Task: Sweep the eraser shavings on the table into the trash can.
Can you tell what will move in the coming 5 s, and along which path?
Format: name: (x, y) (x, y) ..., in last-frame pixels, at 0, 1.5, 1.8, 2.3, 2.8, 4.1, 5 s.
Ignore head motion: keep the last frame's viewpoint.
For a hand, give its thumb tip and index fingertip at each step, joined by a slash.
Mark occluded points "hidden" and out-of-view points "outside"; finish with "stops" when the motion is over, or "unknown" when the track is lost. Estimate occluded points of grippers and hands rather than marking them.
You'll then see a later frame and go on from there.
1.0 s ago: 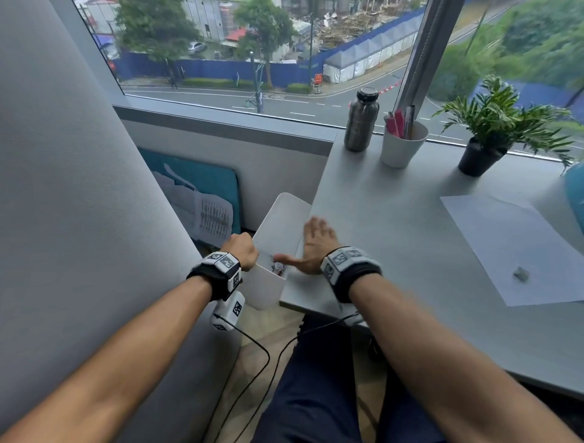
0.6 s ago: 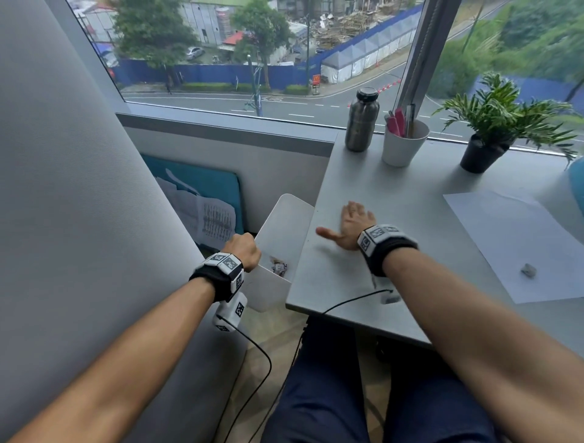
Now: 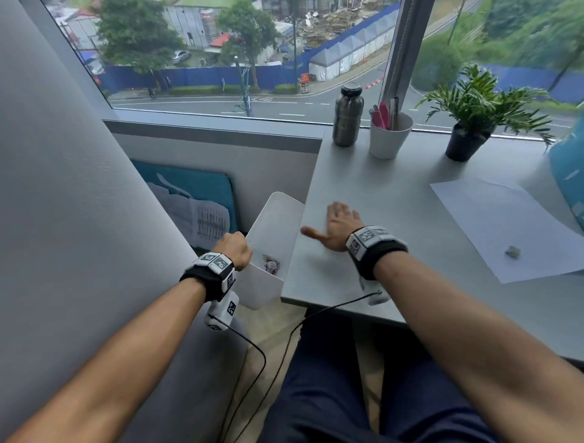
small white trash can: (270, 247) (267, 280) (266, 283) (269, 260) (268, 259) (271, 260) (272, 267)
left hand: (238, 249)/(238, 251) (239, 285)/(239, 289) (231, 288)/(230, 294) (238, 262)/(238, 267) (242, 259)/(242, 264) (239, 261)/(238, 265) (240, 290)/(241, 295)
right hand: (302, 229)/(332, 205) (254, 324)/(295, 268) (263, 289)/(295, 247) (267, 252)/(303, 217) (277, 238)/(269, 235) (283, 253)/(327, 220) (360, 317)/(356, 255)

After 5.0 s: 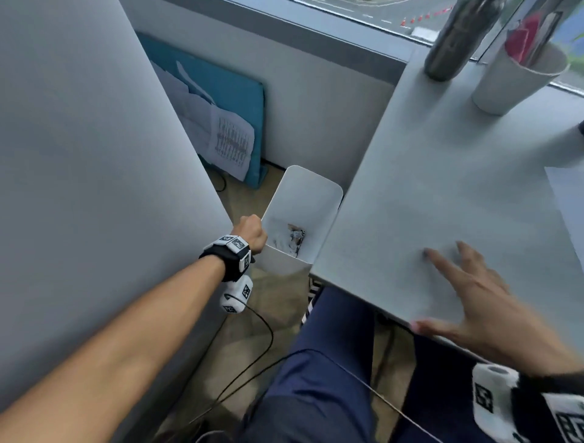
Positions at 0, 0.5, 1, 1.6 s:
small white trash can: (297, 220) hidden hidden (278, 254)

